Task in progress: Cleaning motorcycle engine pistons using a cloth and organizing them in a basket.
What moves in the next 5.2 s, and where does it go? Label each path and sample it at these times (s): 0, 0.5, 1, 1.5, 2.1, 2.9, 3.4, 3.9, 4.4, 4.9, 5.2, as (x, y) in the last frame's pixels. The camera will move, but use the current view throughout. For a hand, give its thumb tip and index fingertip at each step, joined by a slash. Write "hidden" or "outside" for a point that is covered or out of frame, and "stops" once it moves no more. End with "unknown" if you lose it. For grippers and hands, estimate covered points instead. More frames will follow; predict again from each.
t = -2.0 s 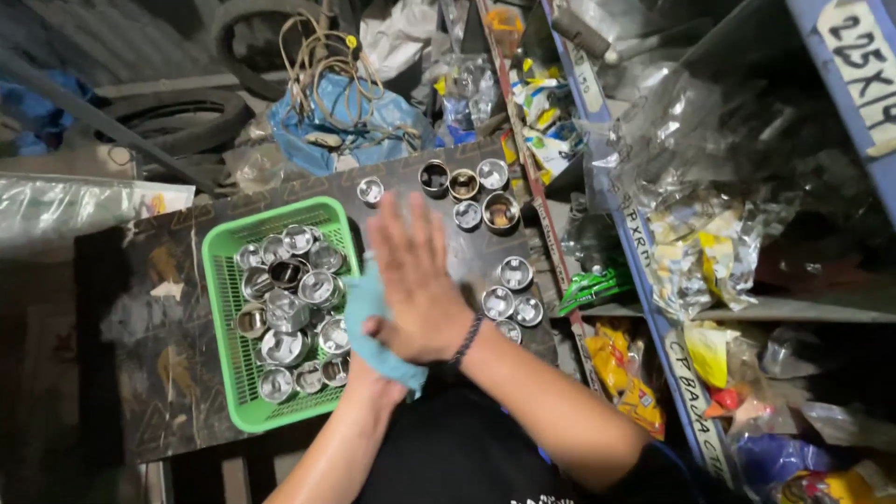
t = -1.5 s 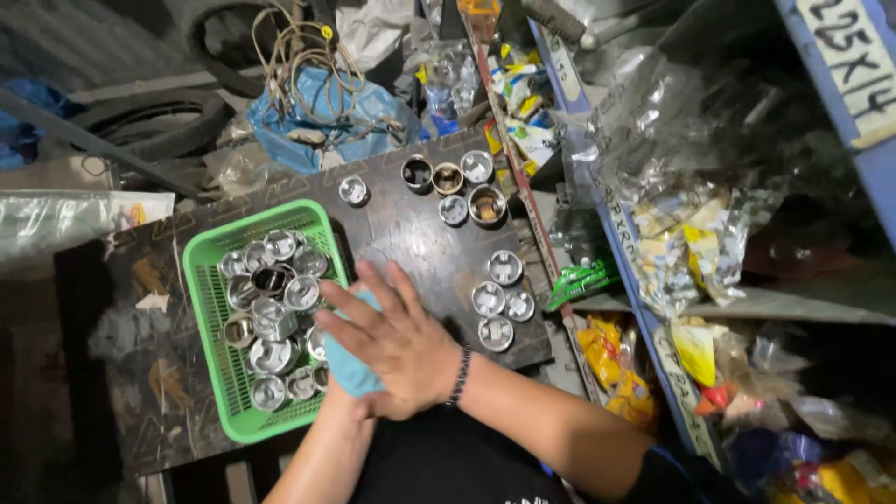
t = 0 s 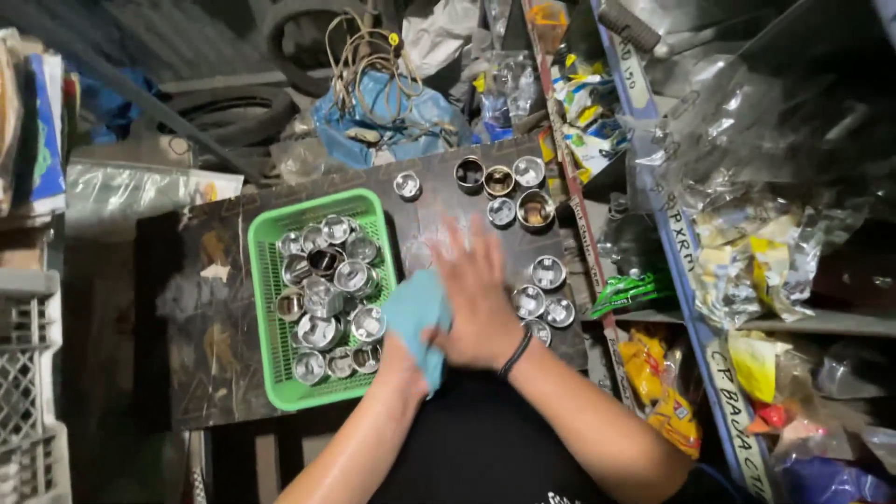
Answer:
light blue cloth: (417, 316) (428, 303) (461, 299) (448, 279) (460, 288) (437, 333) (362, 311) (300, 271) (300, 304) (296, 322) (297, 326)
large silver piston: hidden hidden (429, 287) (435, 308) (442, 332) (413, 301) (303, 285) (265, 267) stops
left hand: (403, 366)/(393, 266) (411, 280)/(413, 271) (398, 270)/(412, 263) (411, 282)/(419, 267) (411, 282)/(449, 296) (415, 290)/(407, 277) (337, 281)/(298, 266) (292, 277)/(259, 254) (289, 273)/(261, 249) (289, 283)/(271, 254) (288, 285)/(268, 251)
right hand: (425, 326)/(438, 220) (437, 307)/(440, 264) (460, 277)/(447, 270) (440, 282)/(450, 273) (455, 264)/(474, 277) (434, 285)/(435, 286) (353, 280)/(345, 271) (292, 258)/(296, 253) (283, 263)/(288, 244) (274, 276)/(278, 257) (275, 276)/(277, 256)

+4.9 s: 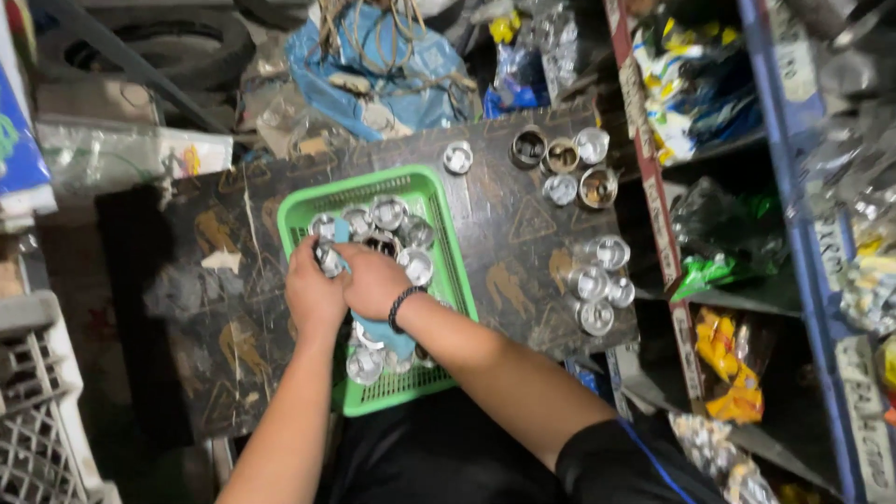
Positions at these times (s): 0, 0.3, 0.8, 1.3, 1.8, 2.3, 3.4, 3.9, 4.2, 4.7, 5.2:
light blue cloth: (372, 316) (374, 321) (375, 321) (404, 245) (575, 221) (580, 215) (566, 226) (561, 253) (578, 296) (594, 273) (638, 324)
small silver piston: (559, 190) (559, 190) (559, 190) (559, 190) (559, 190) (551, 177) (501, 207) (509, 224) (502, 249) (516, 259) (559, 275)
left hand: (342, 268)/(318, 236) (342, 271)/(316, 234) (340, 274)/(318, 235) (400, 250)/(381, 208) (559, 217)/(554, 170) (567, 189)/(559, 161) (519, 208)/(509, 200) (540, 241)/(522, 212) (556, 270)/(524, 244) (560, 277)/(537, 255) (613, 295)/(590, 248)
right hand: (345, 267)/(337, 242) (346, 268)/(336, 242) (343, 276)/(335, 254) (405, 240)/(394, 222) (581, 209)/(600, 173) (592, 194)/(603, 164) (588, 200)/(574, 189) (568, 226)/(554, 214) (594, 238)/(584, 231) (597, 292)/(594, 267) (631, 285)/(626, 265)

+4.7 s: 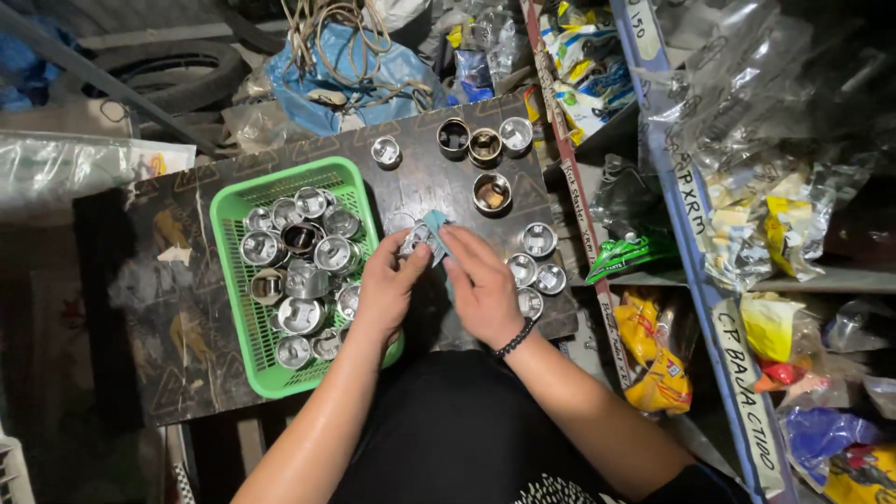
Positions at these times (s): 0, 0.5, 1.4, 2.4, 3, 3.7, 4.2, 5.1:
light blue cloth: (441, 238) (478, 284) (480, 296) (486, 299) (493, 287) (499, 292) (514, 274) (467, 285)
small silver piston: (420, 244) (443, 252) (449, 248) (458, 264) (462, 257) (480, 265) (458, 250) (447, 269)
left hand: (424, 247)/(417, 232) (440, 252)/(443, 216) (476, 272)/(456, 223) (483, 281)/(462, 231) (487, 283)/(468, 231) (503, 291)/(487, 234) (447, 244)/(461, 219) (430, 233)/(460, 242)
right hand: (447, 257)/(438, 231) (467, 245)/(465, 226) (492, 227)/(479, 227) (489, 227)/(479, 230) (488, 257)/(481, 222) (497, 233)/(485, 247) (510, 216)/(521, 212) (458, 269)/(457, 263)

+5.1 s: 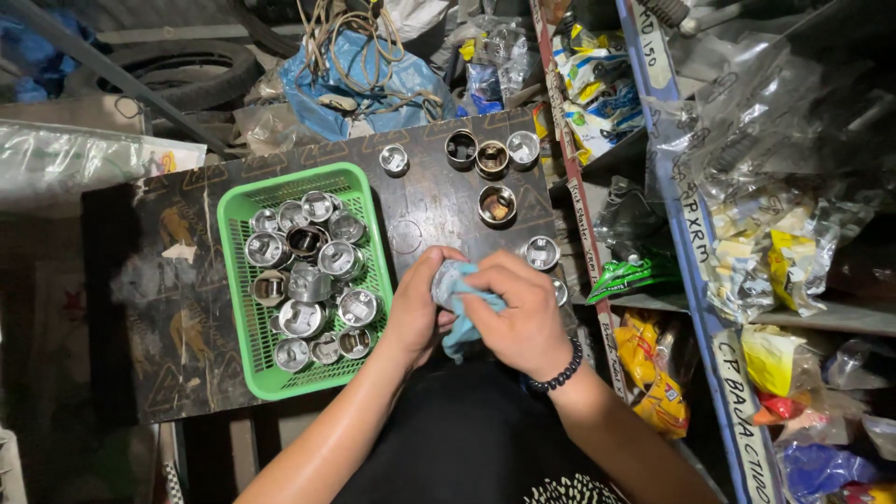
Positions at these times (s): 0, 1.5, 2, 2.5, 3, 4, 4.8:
light blue cloth: (470, 305) (477, 299) (474, 322) (484, 320) (487, 308) (465, 300) (493, 308)
small silver piston: (449, 284) (452, 289) (447, 304) (439, 297) (431, 292) (437, 277) (446, 286)
left hand: (436, 251)/(465, 261) (436, 259)/(455, 267) (436, 275)/(454, 283) (430, 271)/(450, 279) (411, 255)/(444, 269) (423, 253)/(441, 252) (410, 250)/(458, 260)
right hand: (462, 289)/(462, 283) (465, 295)/(467, 290) (461, 304)/(468, 300) (477, 306)/(483, 300) (488, 287)/(489, 274) (451, 304)/(451, 299) (489, 276)/(492, 260)

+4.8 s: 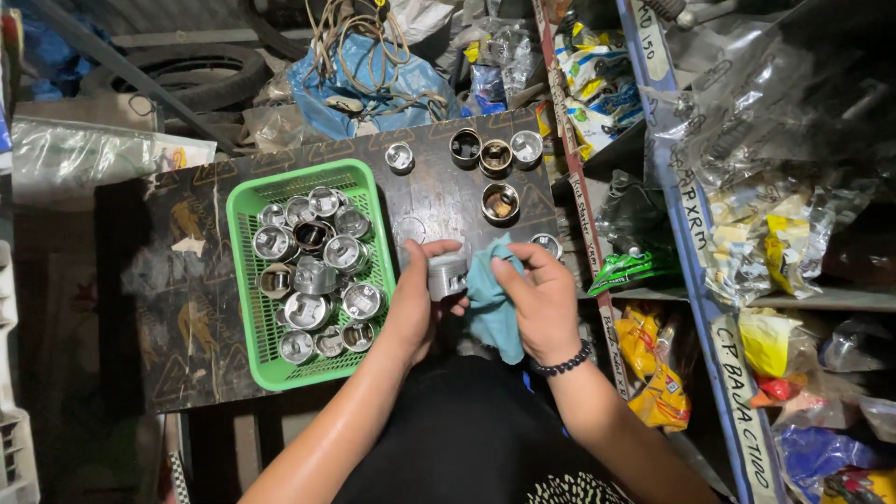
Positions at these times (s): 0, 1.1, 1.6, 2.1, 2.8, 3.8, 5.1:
light blue cloth: (493, 297) (489, 295) (492, 279) (489, 288) (477, 279) (480, 280) (486, 282)
small silver piston: (447, 276) (462, 281) (464, 276) (457, 276) (452, 274) (468, 298) (470, 288)
left hand: (411, 239)/(459, 251) (439, 259)/(454, 262) (442, 255)/(466, 260) (438, 252)/(464, 257) (434, 251)/(461, 257) (459, 266)/(484, 263) (455, 272)/(484, 252)
right hand: (489, 265)/(492, 250) (472, 291)/(481, 281) (484, 278)/(498, 275) (463, 290)/(485, 282) (472, 300)/(477, 273) (479, 272)/(474, 271) (479, 297)/(472, 276)

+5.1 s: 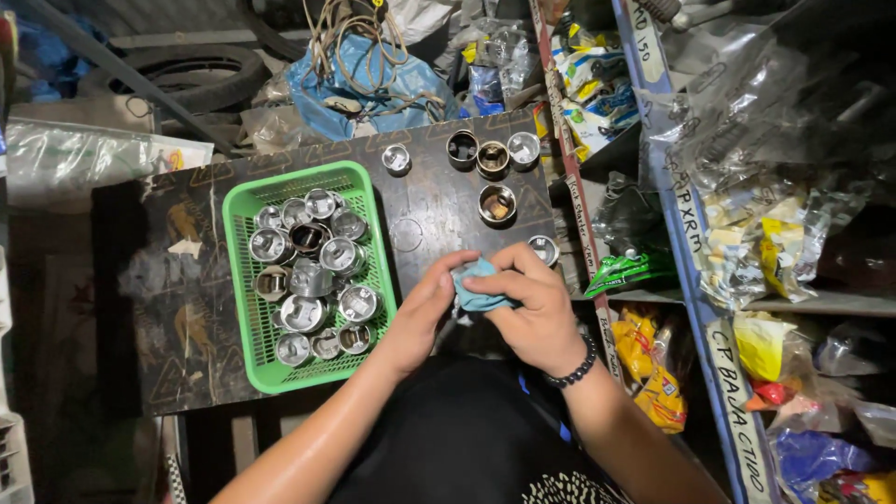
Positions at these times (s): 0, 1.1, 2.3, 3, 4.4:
light blue cloth: (479, 286) (446, 301) (454, 307) (476, 300) (459, 303)
small silver piston: (463, 291) (444, 284) (439, 277) (423, 278) (432, 269)
left hand: (447, 275)/(477, 255) (427, 259)/(452, 254) (417, 263)/(447, 252) (405, 263)/(425, 246) (431, 271)/(426, 253)
right hand: (473, 301)/(465, 280) (442, 306)/(446, 310) (438, 315)/(442, 298) (461, 293)/(470, 296) (451, 284)/(451, 290)

